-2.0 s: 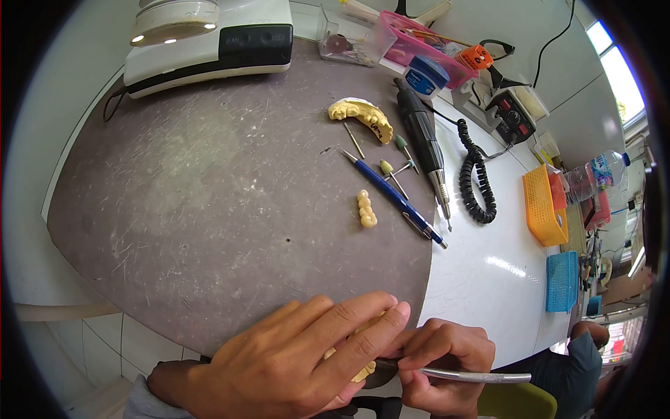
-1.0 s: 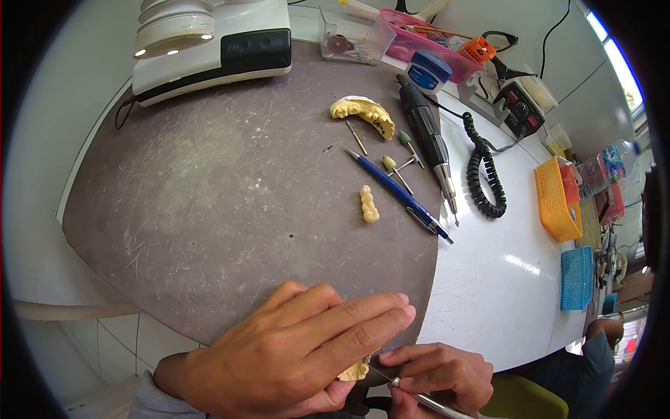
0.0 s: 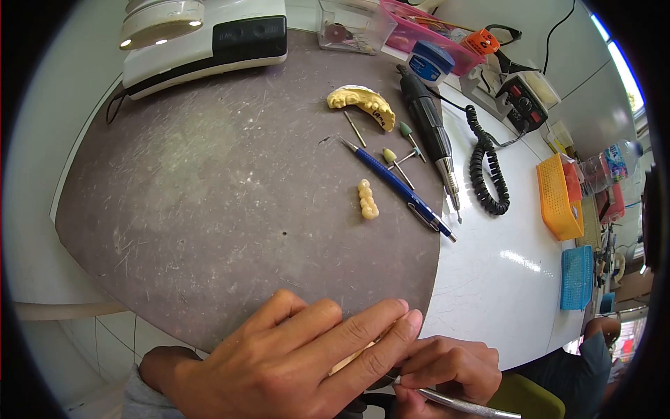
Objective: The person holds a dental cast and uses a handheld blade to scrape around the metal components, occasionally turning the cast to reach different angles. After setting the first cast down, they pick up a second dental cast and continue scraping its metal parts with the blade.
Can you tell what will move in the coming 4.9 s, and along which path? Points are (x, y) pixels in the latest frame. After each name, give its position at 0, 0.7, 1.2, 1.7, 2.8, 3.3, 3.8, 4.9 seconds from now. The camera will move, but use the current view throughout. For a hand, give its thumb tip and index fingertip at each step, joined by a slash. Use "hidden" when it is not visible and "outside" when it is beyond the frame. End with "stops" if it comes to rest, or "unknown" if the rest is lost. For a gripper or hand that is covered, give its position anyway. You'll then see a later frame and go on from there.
yellow dental cast with metal copings: (345, 362) (359, 377) (346, 372) (347, 374) (348, 375) (356, 380) (344, 371) hidden
metal-handled scalpel blade: (442, 398) (445, 399) (432, 404) (428, 402) (444, 403) (429, 405) (432, 406) (447, 400)
left hand: (350, 370)/(410, 314) (347, 368)/(416, 315) (329, 375)/(415, 329) (335, 379)/(416, 332) (337, 377)/(411, 327) (350, 376)/(412, 317) (353, 381)/(410, 322) (344, 378)/(413, 321)
right hand: (386, 396)/(411, 385) (389, 393)/(416, 388) (388, 407)/(415, 394) (385, 400)/(410, 394) (393, 403)/(420, 394) (386, 399)/(418, 396) (384, 398)/(412, 391) (400, 399)/(423, 386)

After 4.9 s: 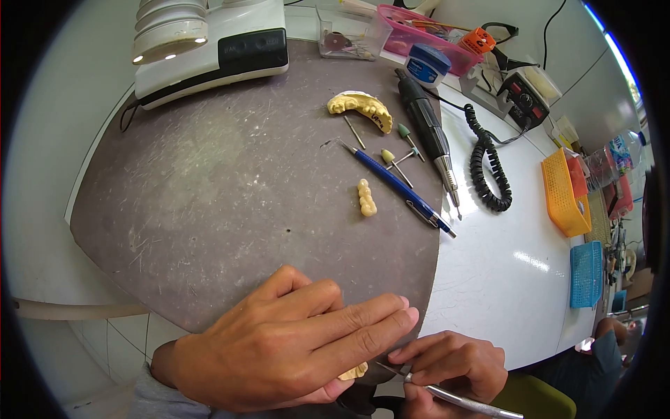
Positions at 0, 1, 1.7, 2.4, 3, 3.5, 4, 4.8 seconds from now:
yellow dental cast with metal copings: hidden (344, 367) (345, 367) (346, 368) (348, 371) (349, 370) (350, 375) (353, 355)
metal-handled scalpel blade: (445, 395) (396, 393) (398, 391) (400, 391) (396, 392) (397, 392) (395, 396) (437, 392)
left hand: (344, 371)/(410, 312) (352, 412)/(343, 323) unknown
right hand: (397, 392)/(421, 380) (370, 392)/(399, 384) (371, 385)/(395, 382) (374, 386)/(397, 382) (371, 389)/(395, 389) (374, 387)/(396, 386) (369, 398)/(393, 391) (416, 367)/(432, 368)

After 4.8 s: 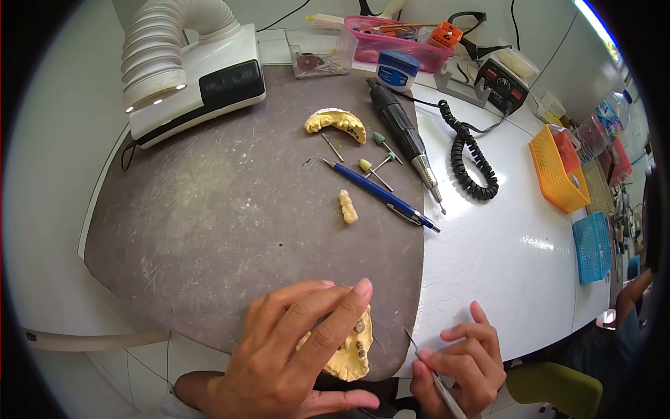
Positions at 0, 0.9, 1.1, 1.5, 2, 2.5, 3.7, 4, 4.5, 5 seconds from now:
yellow dental cast with metal copings: (347, 351) (339, 358) (340, 359) (338, 358) (331, 364) (330, 364) (336, 356) (335, 357) (335, 363) (333, 366)
metal-handled scalpel blade: (439, 383) (391, 404) (397, 405) (392, 399) (387, 397) (386, 395) (391, 399) (393, 400) (404, 405) (406, 409)
left hand: (371, 393)/(368, 295) (350, 388)/(378, 313) (344, 385)/(385, 316) (340, 380)/(387, 317) (339, 377)/(386, 326) (338, 374)/(383, 329) (339, 382)/(378, 329) (337, 381)/(376, 330) (337, 387)/(375, 330) (335, 397)/(373, 328)
right hand: (416, 360)/(430, 360) (365, 403)/(393, 397) (368, 400)/(394, 394) (366, 391)/(387, 389) (362, 389)/(385, 389) (360, 387)/(383, 386) (360, 395)/(382, 390) (357, 401)/(381, 391) (367, 407)/(387, 395) (365, 412)/(388, 398)

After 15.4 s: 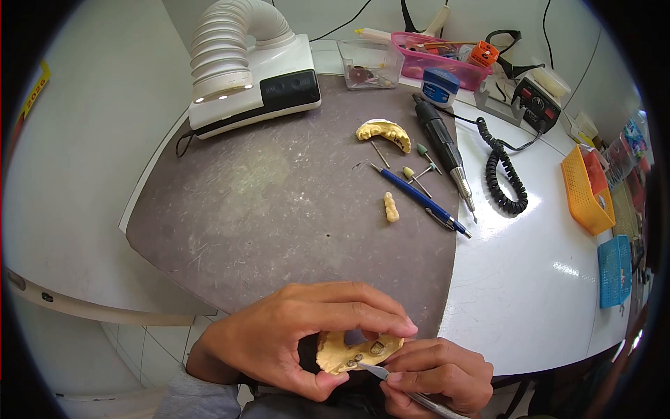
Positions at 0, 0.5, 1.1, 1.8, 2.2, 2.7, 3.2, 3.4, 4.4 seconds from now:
yellow dental cast with metal copings: (355, 353) (354, 351) (354, 348) (354, 344) (354, 344) (356, 308) (360, 297) (357, 293) hidden
metal-handled scalpel blade: (415, 395) (416, 394) (414, 395) (399, 393) (402, 393) (428, 373) (403, 359) (401, 349) (390, 349)
right hand: (377, 386)/(398, 382) (377, 384)/(397, 380) (383, 390)/(406, 383) (371, 386)/(392, 380) (374, 382)/(394, 377) (409, 358)/(428, 357) (388, 352)/(408, 352) (388, 344)/(404, 346) (366, 340)/(384, 337)

